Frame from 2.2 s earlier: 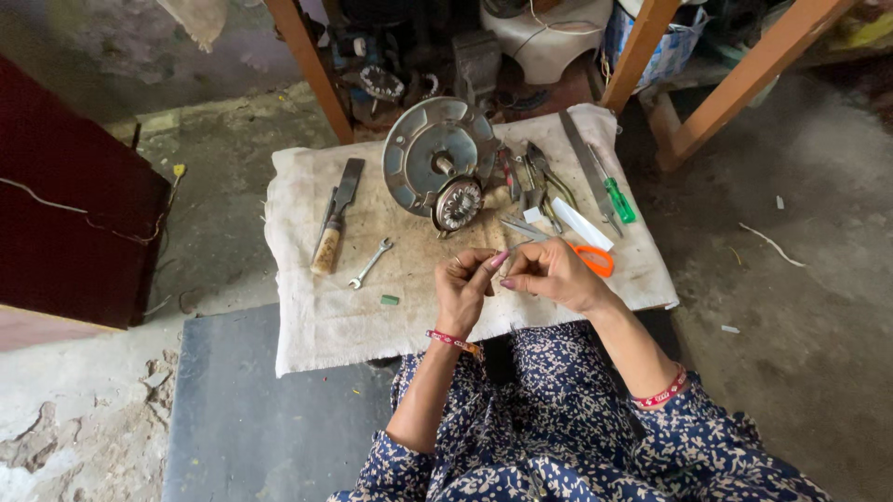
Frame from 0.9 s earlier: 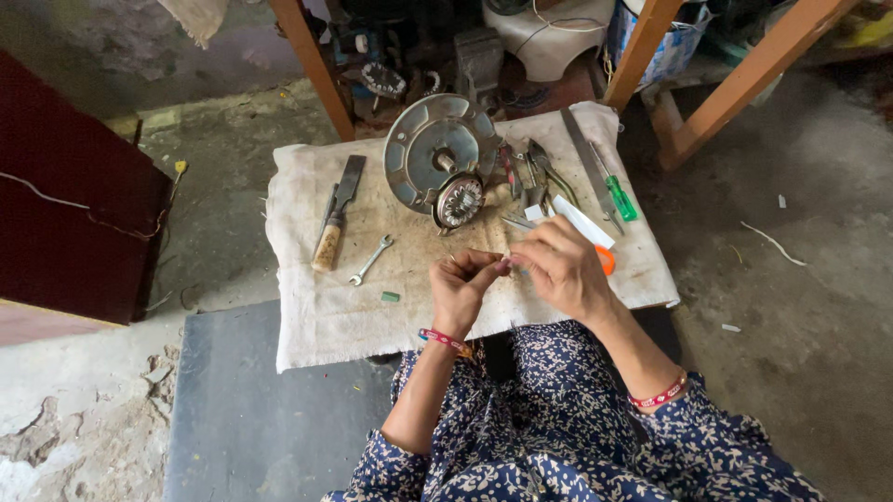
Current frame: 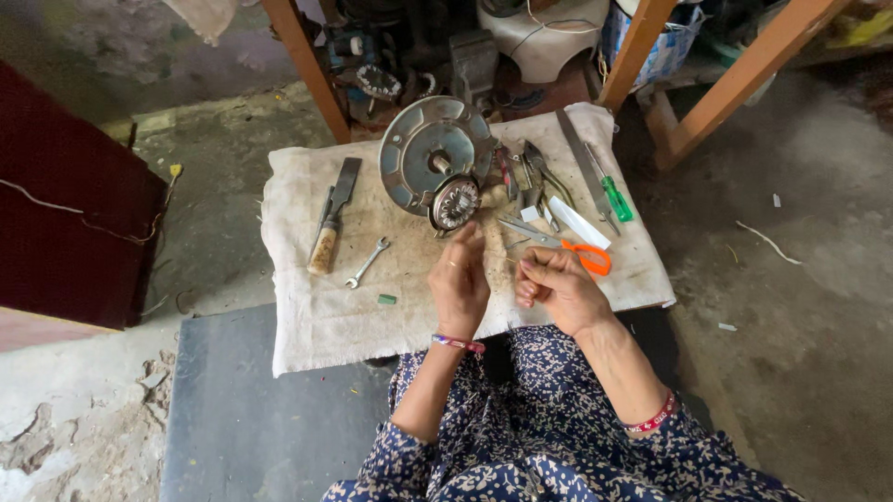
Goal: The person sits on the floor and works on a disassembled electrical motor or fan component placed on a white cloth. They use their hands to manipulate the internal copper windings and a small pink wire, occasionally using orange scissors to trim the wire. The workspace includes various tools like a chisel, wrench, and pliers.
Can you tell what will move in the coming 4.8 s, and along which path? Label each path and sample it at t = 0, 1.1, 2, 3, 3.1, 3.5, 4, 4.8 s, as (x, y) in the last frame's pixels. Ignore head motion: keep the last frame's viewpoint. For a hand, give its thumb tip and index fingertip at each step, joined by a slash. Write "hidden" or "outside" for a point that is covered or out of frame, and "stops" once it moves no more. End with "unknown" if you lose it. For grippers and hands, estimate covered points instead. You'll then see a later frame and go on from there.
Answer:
thin copper wire: (500, 245) (499, 254) (489, 253) (474, 256) (473, 253) (456, 262) (447, 259) (474, 246)
left hand: (476, 248)/(477, 242) (488, 254)/(492, 262) (474, 252)/(477, 255) (441, 248)/(441, 262) (439, 247)/(442, 260) (445, 249)/(448, 258) (424, 245)/(428, 254) (468, 245)/(476, 251)
right hand: (527, 265)/(525, 283) (505, 257)/(512, 254) (498, 263)/(499, 264) (507, 253)/(510, 259) (507, 243)/(511, 246) (471, 270)/(470, 271) (464, 268)/(470, 270) (479, 255)/(479, 259)

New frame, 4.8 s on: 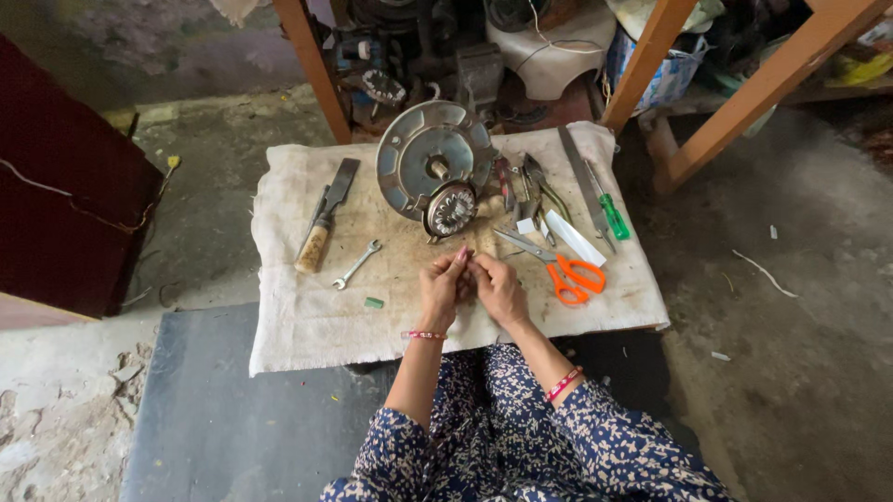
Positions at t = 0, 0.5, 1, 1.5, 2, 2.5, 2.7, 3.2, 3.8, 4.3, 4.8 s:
thin copper wire: (467, 254) (479, 269) (484, 274) (490, 280) (497, 290) (484, 277) (475, 242) (489, 258) (481, 260) stops
left hand: (461, 253)/(469, 259) (471, 273)/(476, 271) (482, 281)/(484, 285) (485, 292)/(489, 295) (497, 300)/(497, 302) (480, 295)/(485, 293) (475, 265)/(478, 267) (486, 266)/(487, 269) (483, 267)/(479, 257) (479, 266)/(473, 254) (473, 257)/(477, 258)
right hand: (471, 263)/(471, 267) (488, 251)/(483, 261) (482, 254)/(480, 261) (493, 244)/(489, 253) (497, 244)/(498, 255) (521, 224)/(514, 230) (560, 205)/(517, 202) (498, 247)/(495, 246) (494, 251)/(496, 246) (487, 253)/(487, 251) (486, 252)/(486, 251)

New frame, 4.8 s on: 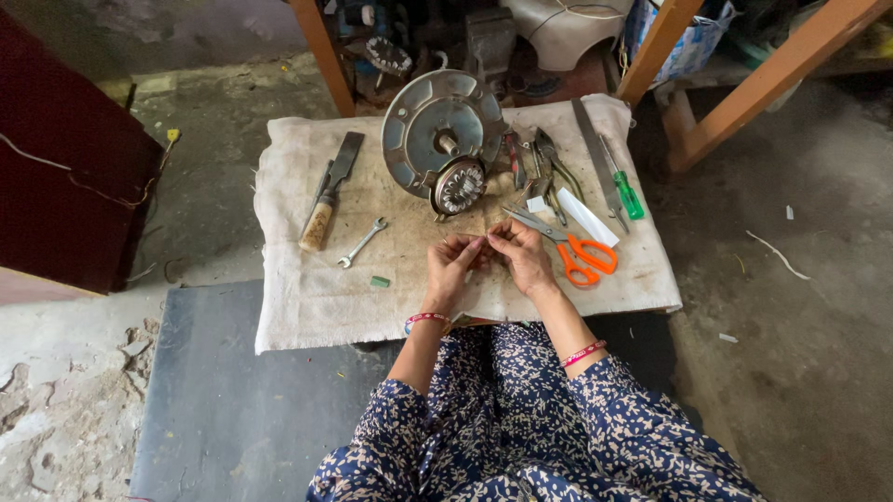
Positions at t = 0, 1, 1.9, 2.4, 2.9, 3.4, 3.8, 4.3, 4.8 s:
thin copper wire: (484, 237) (482, 235) (484, 223) (485, 225) (487, 225) (487, 232) (486, 237) (477, 237) (465, 257)
left hand: (478, 241)/(483, 242) (479, 235)/(482, 249) (473, 238)/(478, 245) (474, 237)/(480, 245) (477, 239)/(482, 249) (484, 242)/(485, 244) (485, 246)/(482, 244) (469, 239)/(468, 237) (454, 236)/(456, 236)
right hand: (492, 236)/(492, 234) (486, 239)/(488, 237) (486, 252)/(484, 240) (486, 238)/(483, 241) (486, 237)/(486, 240) (490, 236)/(489, 239) (492, 235)/(489, 241) (484, 247)/(479, 245) (468, 268)/(481, 271)

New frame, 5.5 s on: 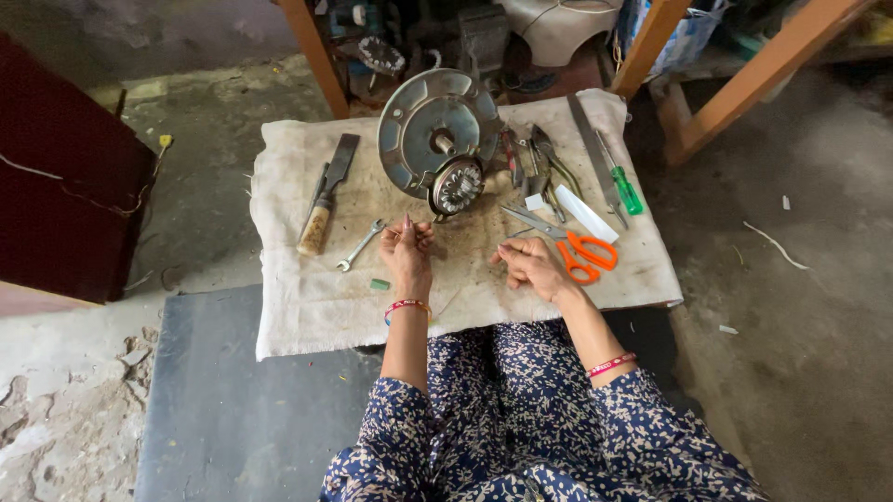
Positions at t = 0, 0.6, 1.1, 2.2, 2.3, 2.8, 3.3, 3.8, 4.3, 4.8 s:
thin copper wire: (449, 257) (415, 244) (405, 243) (496, 244) (500, 242) (504, 243) (497, 241) (491, 244) stops
left hand: (405, 219)/(405, 225) (389, 217)/(390, 223) (385, 219)/(389, 224) (492, 251)/(492, 229) (487, 251)/(488, 241) (491, 255)/(491, 245) (489, 243)/(491, 244) stops
right hand: (504, 249)/(498, 264) (526, 267)/(517, 273) (535, 277)/(518, 259) (511, 249)/(503, 237) (512, 245)/(508, 234) (514, 239)/(514, 234) (506, 240)/(506, 237) (492, 250)/(500, 242) (496, 252)/(496, 241) (500, 255)/(494, 249)

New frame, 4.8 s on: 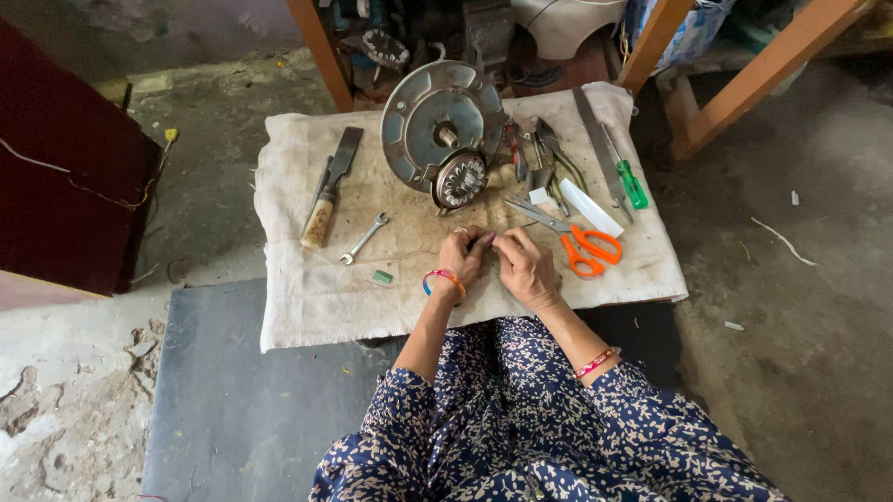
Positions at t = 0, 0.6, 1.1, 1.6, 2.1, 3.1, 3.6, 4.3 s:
left hand: (490, 236)/(487, 239) (488, 238)/(491, 240) (493, 241)/(494, 243) (485, 237)/(487, 247) (489, 245)/(484, 256) (470, 229)/(468, 244) (481, 233)/(477, 248) (478, 234)/(473, 250)
right hand: (501, 248)/(495, 241) (512, 234)/(516, 236) (512, 234)/(500, 232) (499, 247)/(495, 243) (492, 217)/(490, 213) (529, 211)/(532, 205) (505, 212)/(504, 216) (522, 204)/(512, 211)

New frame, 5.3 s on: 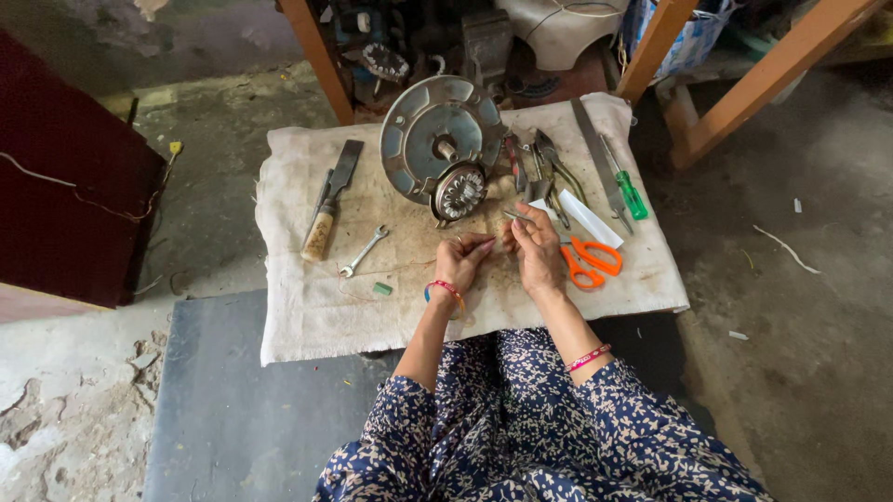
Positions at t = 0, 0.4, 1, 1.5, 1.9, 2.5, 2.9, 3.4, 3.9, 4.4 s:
thin copper wire: (500, 238) (500, 242) (491, 235) (488, 237) (484, 239) (480, 240) (490, 236) (492, 245) (494, 255) (500, 251)
right hand: (517, 223)/(518, 209) (513, 226)/(528, 203) (495, 232)/(495, 231) (491, 237)/(494, 233) (487, 238)/(490, 231) (488, 242)/(489, 240) (493, 233)/(496, 234) (495, 235)/(499, 248) (501, 258)/(500, 271) (514, 253)/(515, 235)

